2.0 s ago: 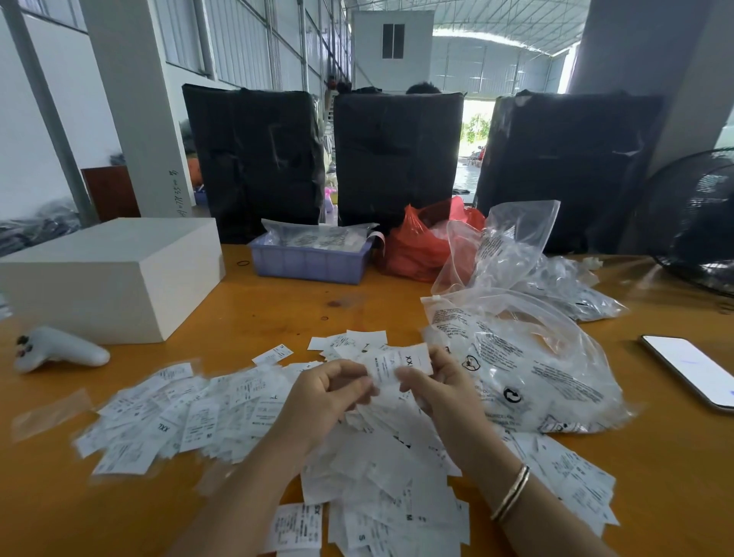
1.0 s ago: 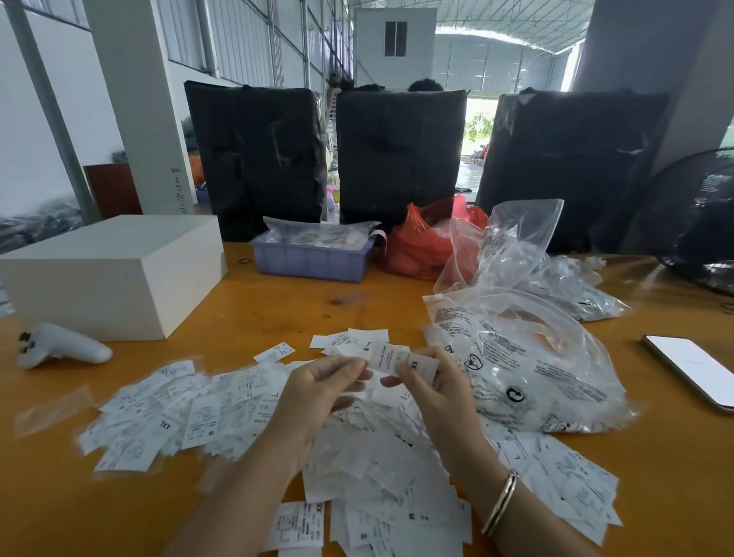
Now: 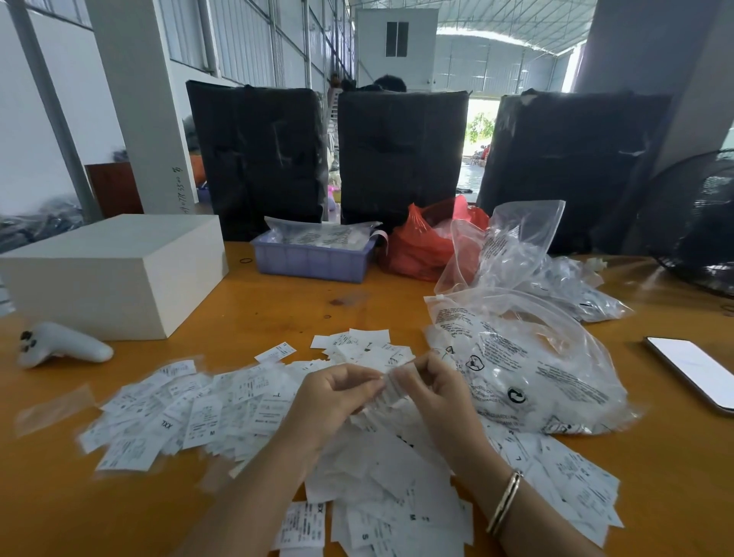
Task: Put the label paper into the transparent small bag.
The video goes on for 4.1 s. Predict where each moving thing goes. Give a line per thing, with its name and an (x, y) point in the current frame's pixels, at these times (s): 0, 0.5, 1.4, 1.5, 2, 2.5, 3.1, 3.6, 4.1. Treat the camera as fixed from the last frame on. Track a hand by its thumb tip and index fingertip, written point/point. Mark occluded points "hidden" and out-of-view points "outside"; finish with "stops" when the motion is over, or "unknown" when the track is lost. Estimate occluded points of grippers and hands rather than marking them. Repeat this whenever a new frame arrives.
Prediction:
white XXL paper label: (388, 390) (384, 382) (316, 391) (309, 392) (274, 397) stops
small transparent bag: (381, 392) (382, 383) (315, 391) (308, 392) (274, 397) stops
small transparent bag: hidden hidden hidden hidden (386, 391) (381, 379) (331, 357) (364, 366) (374, 376)
left hand: (382, 379)/(384, 376) (387, 383)/(381, 379) (286, 367)/(274, 333) (350, 367)/(335, 339) (381, 377)/(392, 379) (367, 369)/(375, 367) (324, 352)/(331, 344) (355, 364)/(363, 361) (367, 378)/(378, 373)
right hand: (393, 369)/(397, 382) (382, 375)/(378, 383) (432, 353)/(399, 355) (431, 354)/(400, 342) (382, 365)/(390, 331) (387, 370)/(389, 383) (383, 393)/(375, 388) (402, 365)/(408, 360) (414, 365)/(422, 328)

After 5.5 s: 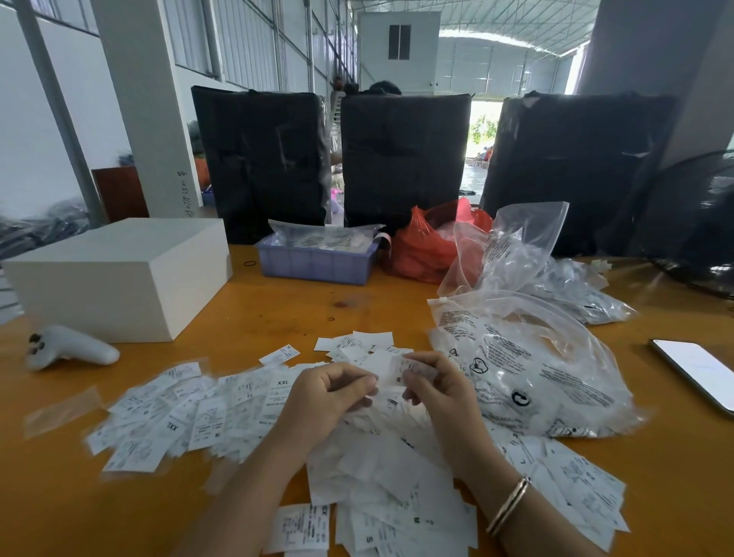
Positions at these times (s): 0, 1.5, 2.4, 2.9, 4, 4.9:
white printed paper label: (413, 371) (395, 384) (404, 371) (408, 368) (384, 376) hidden
left hand: (374, 380)/(378, 379) (373, 366)/(374, 369) (369, 367)/(368, 373) (369, 365)/(372, 375) (372, 376)/(371, 370) (290, 363)/(279, 340)
right hand: (402, 374)/(401, 362) (383, 388)/(380, 378) (393, 376)/(395, 360) (398, 373)/(399, 366) (399, 376)/(401, 362) (507, 318)/(491, 304)

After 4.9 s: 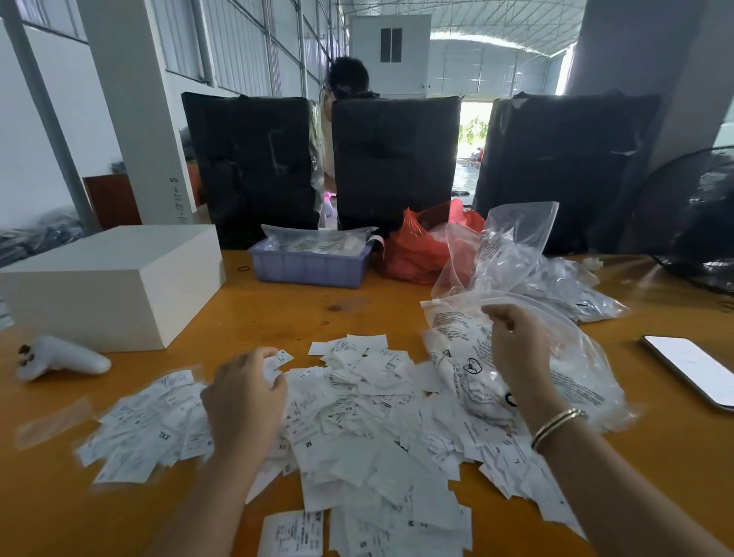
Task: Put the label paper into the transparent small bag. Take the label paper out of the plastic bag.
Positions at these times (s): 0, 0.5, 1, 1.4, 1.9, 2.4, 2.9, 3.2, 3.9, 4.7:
small transparent bag: hidden hidden hidden (402, 344) (360, 372) (322, 367) (331, 373) (350, 373) (366, 376) (364, 377)
left hand: (283, 369)/(272, 346) (318, 377)/(318, 362) (319, 381)/(324, 368) (346, 358)/(368, 365) (338, 361)/(341, 366) (319, 353)/(323, 354) (340, 367)/(319, 339) (349, 372)/(348, 356) (357, 369)/(370, 365) (354, 373)/(368, 366)
right hand: (499, 318)/(483, 304) (479, 350)/(487, 355) (500, 327)/(503, 353) (416, 337)/(403, 347) (389, 372)/(377, 369) (387, 387)/(377, 378) (415, 372)/(411, 345) (401, 376)/(408, 344) (407, 371)/(399, 372) (407, 370)/(394, 371)

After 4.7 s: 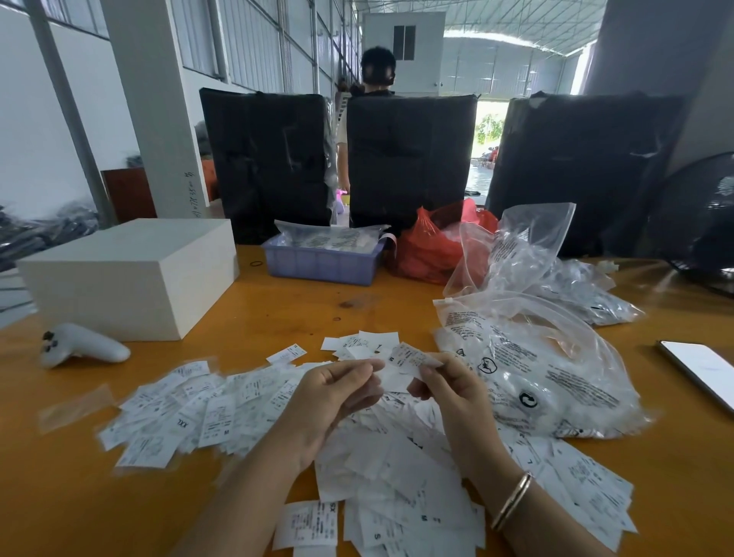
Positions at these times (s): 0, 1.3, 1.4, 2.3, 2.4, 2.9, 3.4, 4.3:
white printed paper label: (411, 361) (383, 377) (382, 379) hidden hidden hidden hidden hidden
small transparent bag: hidden hidden hidden hidden hidden hidden (500, 325) (377, 371)
left hand: (370, 368)/(383, 361) (383, 382)/(383, 369) (386, 381)/(385, 367) (322, 370)/(311, 348) (326, 372)/(317, 355) (332, 379)/(332, 366) (333, 375)/(335, 363) (361, 369)/(366, 364)
right hand: (421, 367)/(409, 368) (397, 382)/(404, 370) (392, 384)/(393, 381) (519, 320)/(501, 311) (513, 333)/(516, 341) (502, 345)/(505, 356) (496, 314)/(492, 324) (396, 368)/(383, 358)

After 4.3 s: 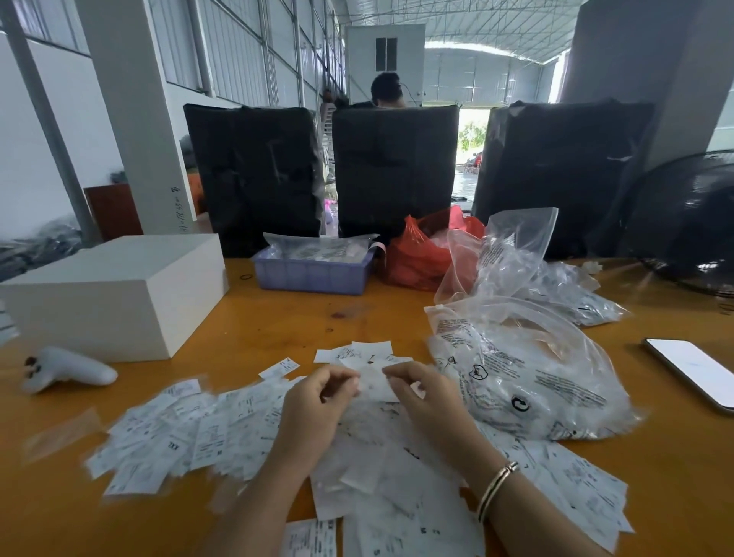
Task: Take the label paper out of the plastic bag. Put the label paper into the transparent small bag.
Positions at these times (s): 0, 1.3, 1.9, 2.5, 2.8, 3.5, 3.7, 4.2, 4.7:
small transparent bag: (372, 382) (374, 387) (381, 404) (364, 391) (298, 378) hidden hidden hidden hidden
white printed paper label: hidden (409, 379) (395, 404) (364, 391) (298, 378) hidden hidden hidden hidden
small transparent bag: hidden hidden hidden hidden hidden hidden hidden (502, 325) (372, 390)
left hand: (355, 381)/(360, 376) (370, 385)/(378, 378) (379, 399)/(382, 388) (367, 385)/(370, 376) (307, 368)/(306, 354) (323, 390)/(323, 372) (322, 389)/(323, 372) (336, 386)/(338, 373) (374, 393)/(376, 377)
right hand: (390, 379)/(377, 369) (407, 382)/(402, 365) (396, 402)/(382, 371) (386, 412)/(359, 369) (406, 383)/(389, 354) (503, 360)/(504, 375) (490, 355)/(500, 367) (486, 312)/(474, 321) (377, 376)/(371, 390)

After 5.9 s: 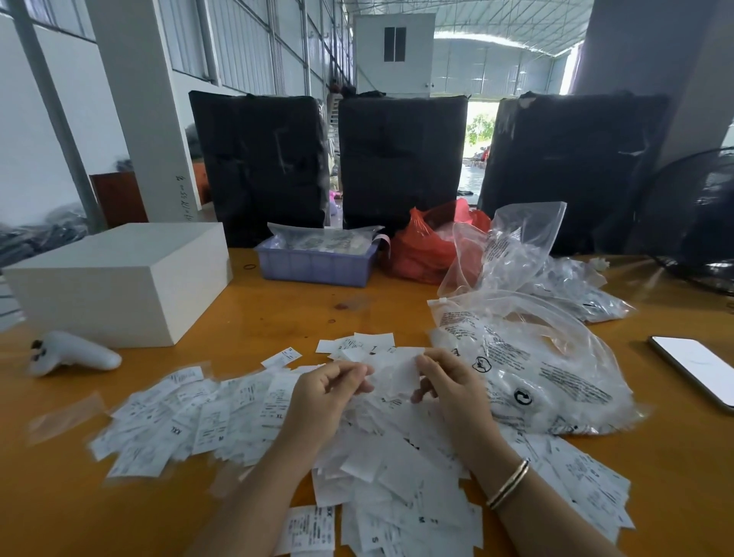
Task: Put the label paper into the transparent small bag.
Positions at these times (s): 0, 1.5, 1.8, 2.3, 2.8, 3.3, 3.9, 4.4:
small transparent bag: (369, 373) (369, 369) (372, 372) (373, 376) (374, 373) (378, 387) (367, 385) hidden
white printed paper label: (400, 370) (407, 355) (395, 364) (391, 376) (398, 365) (389, 387) (370, 385) hidden
left hand: (362, 367)/(373, 367) (361, 363)/(372, 370) (364, 366)/(372, 372) (367, 366)/(371, 381) (365, 368)/(373, 374) (371, 369)/(374, 372) (368, 372)/(367, 359) (309, 375)/(300, 352)
right hand: (416, 358)/(408, 363) (412, 361)/(405, 369) (405, 367)/(399, 377) (396, 379)/(388, 386) (406, 368)/(399, 376) (392, 389)/(377, 385) (380, 387)/(368, 394) (493, 312)/(478, 304)

